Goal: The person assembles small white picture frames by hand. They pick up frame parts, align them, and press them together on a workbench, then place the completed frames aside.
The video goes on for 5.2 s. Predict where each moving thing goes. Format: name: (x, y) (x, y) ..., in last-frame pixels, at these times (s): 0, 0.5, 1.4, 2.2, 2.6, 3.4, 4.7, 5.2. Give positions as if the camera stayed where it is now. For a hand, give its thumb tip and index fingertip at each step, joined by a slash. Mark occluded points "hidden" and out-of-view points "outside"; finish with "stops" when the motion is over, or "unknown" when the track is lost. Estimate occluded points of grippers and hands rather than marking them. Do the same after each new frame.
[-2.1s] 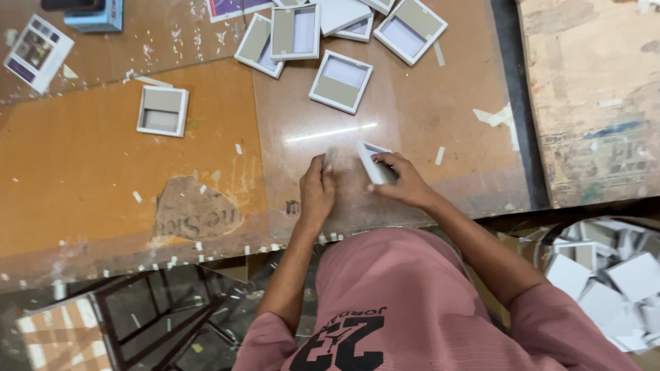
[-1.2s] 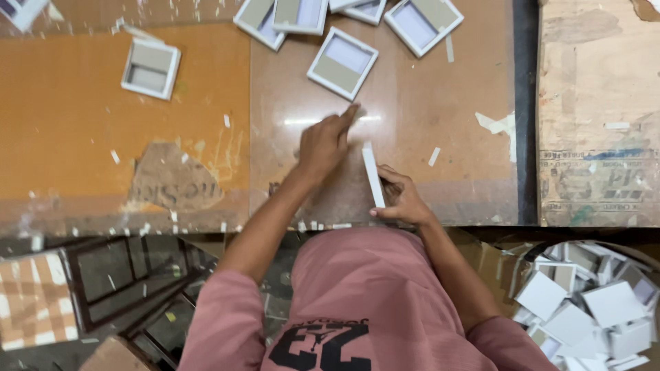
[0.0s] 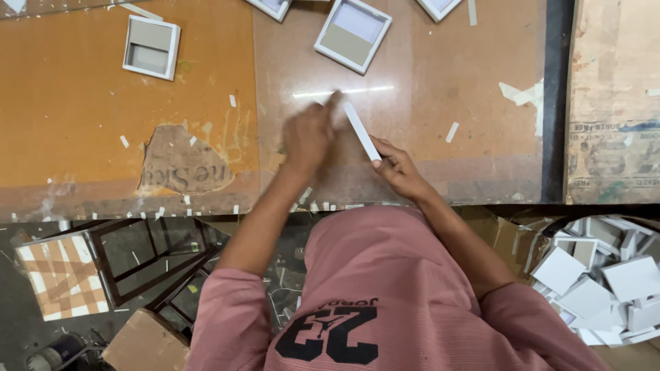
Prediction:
small white picture frame: (362, 132) (367, 134) (378, 128) (367, 149) (372, 133) (383, 125) (399, 127) (390, 116)
flat wooden stick tool: (334, 105) (363, 142) (372, 122) (392, 150) (323, 160) (376, 142) (385, 84) (345, 154)
left hand: (329, 116)/(335, 94) (358, 151)/(362, 133) (361, 137)/(375, 113) (386, 162)/(387, 140) (332, 130)/(329, 110) (366, 151)/(376, 130) (409, 92)/(419, 82) (370, 142)/(378, 133)
right hand: (375, 164)/(366, 138) (366, 170)/(360, 145) (382, 173)/(379, 152) (407, 159)/(382, 155) (392, 168)/(381, 157) (374, 162)/(377, 127) (380, 156)/(431, 118) (377, 152)/(430, 114)

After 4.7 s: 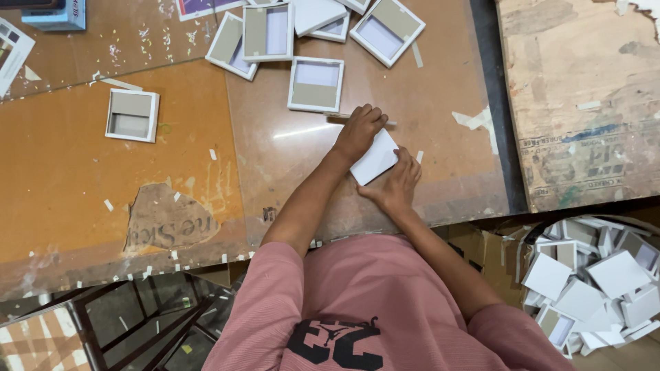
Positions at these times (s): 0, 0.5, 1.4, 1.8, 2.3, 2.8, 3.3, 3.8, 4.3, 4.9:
small white picture frame: (374, 158) (364, 148) (369, 155) (363, 154) (368, 157) (363, 155) (356, 162) (361, 159) (364, 162) (359, 163)
flat wooden stick tool: (357, 121) (327, 187) (339, 151) (359, 171) (331, 167) (362, 150) (346, 187) (364, 189) (325, 152) (349, 190)
left hand: (379, 125)/(386, 116) (348, 173)/(356, 165) (350, 142)/(353, 128) (381, 170)/(384, 166) (352, 174)/(362, 169) (382, 154)/(385, 152) (366, 198)/(375, 192) (371, 184)/(374, 179) (342, 139)/(344, 132) (372, 202)/(380, 193)
right hand: (360, 185)/(401, 147) (357, 183)/(400, 143) (363, 193)/(407, 141) (361, 194)/(399, 152) (369, 194)/(400, 143) (374, 192)/(402, 152) (373, 200)/(386, 152) (370, 195)/(395, 144) (374, 198)/(395, 151) (377, 202)/(388, 149)

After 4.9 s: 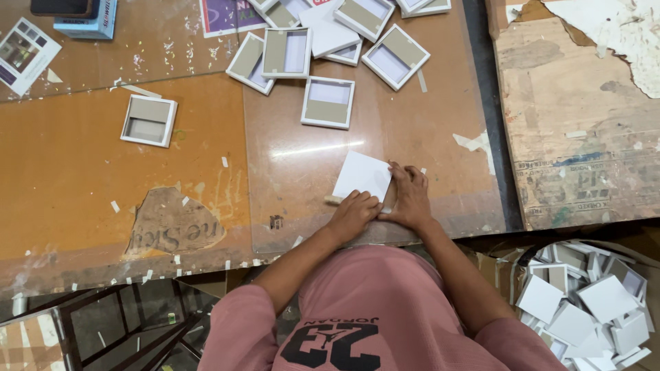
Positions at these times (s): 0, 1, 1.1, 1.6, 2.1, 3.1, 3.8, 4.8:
small white picture frame: (363, 179) (346, 177) (336, 176) (335, 150) (343, 145) (338, 158) (355, 188) (357, 182)
flat wooden stick tool: (353, 204) (287, 208) (285, 208) (291, 194) (319, 189) (352, 174) (339, 182) (326, 168)
left hand: (375, 216)/(382, 207) (302, 198)/(299, 188) (299, 199)/(297, 187) (298, 182)/(296, 171) (318, 175)/(320, 174) (354, 177)/(357, 157) (348, 180)/(347, 177) (327, 171)/(326, 159)
right hand: (379, 218)/(391, 167) (354, 208)/(375, 167) (347, 204)/(364, 173) (363, 168)/(369, 158) (347, 173)/(354, 153) (357, 180)/(356, 174) (365, 198)/(360, 183) (371, 196)/(363, 178)

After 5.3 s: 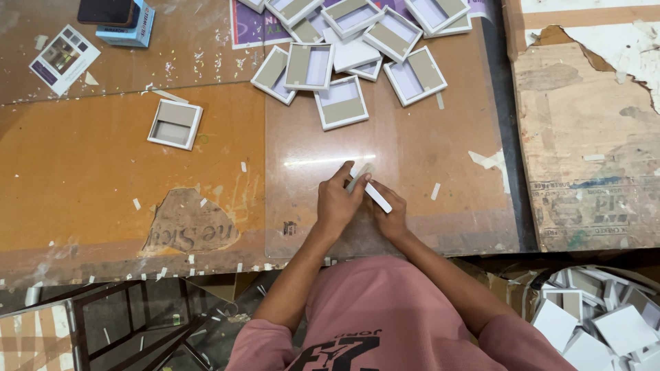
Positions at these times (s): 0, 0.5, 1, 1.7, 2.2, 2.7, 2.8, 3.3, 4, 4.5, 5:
small white picture frame: (371, 190) (356, 178) (360, 183) (360, 194) (361, 193) (362, 199) (361, 197) (365, 189) (358, 183) (363, 190) (365, 191)
flat wooden stick tool: (358, 178) (382, 194) (376, 189) (333, 173) (374, 191) (326, 175) (296, 163) (330, 192) (348, 170) (369, 199) (298, 167)
left hand: (367, 175)/(352, 163) (390, 195)/(377, 179) (379, 194)/(375, 182) (350, 172)/(345, 176) (376, 194)/(374, 178) (326, 172)/(324, 169) (306, 165)/(300, 161) (336, 179)/(337, 170) (354, 169)/(356, 168) (378, 200)/(376, 189) (301, 163)/(304, 171)
right hand: (374, 196)/(373, 180) (369, 215)/(370, 210) (373, 208)/(375, 201) (362, 212)/(359, 194) (374, 208)/(370, 203) (375, 212)/(364, 194) (372, 209)/(365, 194) (364, 202)/(368, 193) (364, 203)/(361, 179) (383, 221)/(375, 193) (364, 206)/(366, 200)

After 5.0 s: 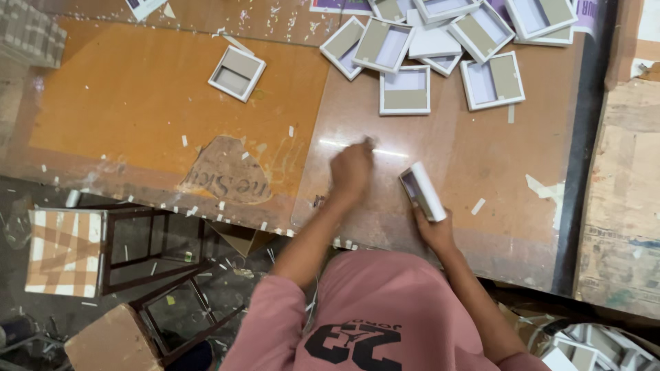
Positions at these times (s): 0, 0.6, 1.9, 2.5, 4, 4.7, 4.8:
small white picture frame: (422, 192) (426, 185) (449, 196) outside hidden hidden hidden
flat wooden stick tool: (364, 148) (396, 150) (424, 190) (356, 210) (384, 187) (374, 190) (373, 191)
small white picture frame: (383, 45) (383, 45) (383, 45) (383, 45) (435, 187) stops
left hand: (369, 145)/(368, 154) (423, 156)/(435, 152) (439, 196)/(450, 190) (372, 216)/(380, 209) (389, 190)/(386, 182) (390, 182)/(387, 185) (393, 181)/(388, 184)
right hand: (415, 206)/(418, 200) (415, 214)/(458, 172) (430, 223)/(488, 187) outside (412, 218)/(430, 184) (411, 221)/(431, 190) (412, 222)/(431, 190)

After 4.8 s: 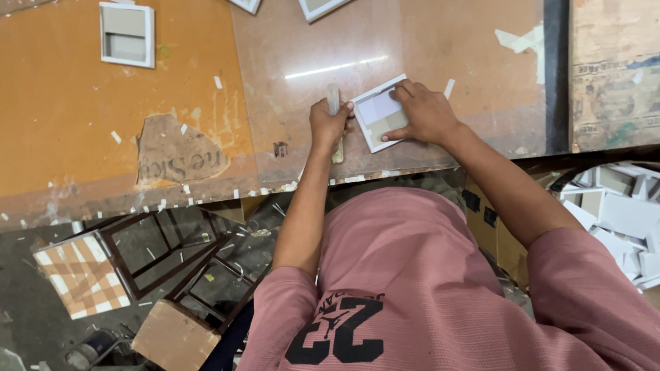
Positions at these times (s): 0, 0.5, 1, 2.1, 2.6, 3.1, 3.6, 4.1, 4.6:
flat wooden stick tool: (335, 123) (348, 124) (361, 158) (351, 162) (348, 154) (344, 100) (363, 145) (376, 157) (350, 120)
small white picture frame: (385, 113) (386, 116) (386, 125) (391, 145) (399, 125) (402, 111) (395, 115) (421, 133) (436, 125)
left hand: (352, 102)/(348, 108) (363, 123)/(359, 125) (381, 163)/(372, 165) (370, 165)/(356, 165) (364, 155)/(357, 152) (362, 99)/(350, 98) (384, 148)/(364, 147) (391, 158)/(382, 146) (383, 116)/(364, 104)
right hand: (387, 141)/(397, 94) (385, 144)/(399, 96) (392, 147)/(392, 101) (407, 137)/(381, 99) (399, 97)/(379, 62) (383, 116)/(384, 75) (392, 112)/(379, 82) (400, 112)/(377, 95) (410, 95)/(397, 82)

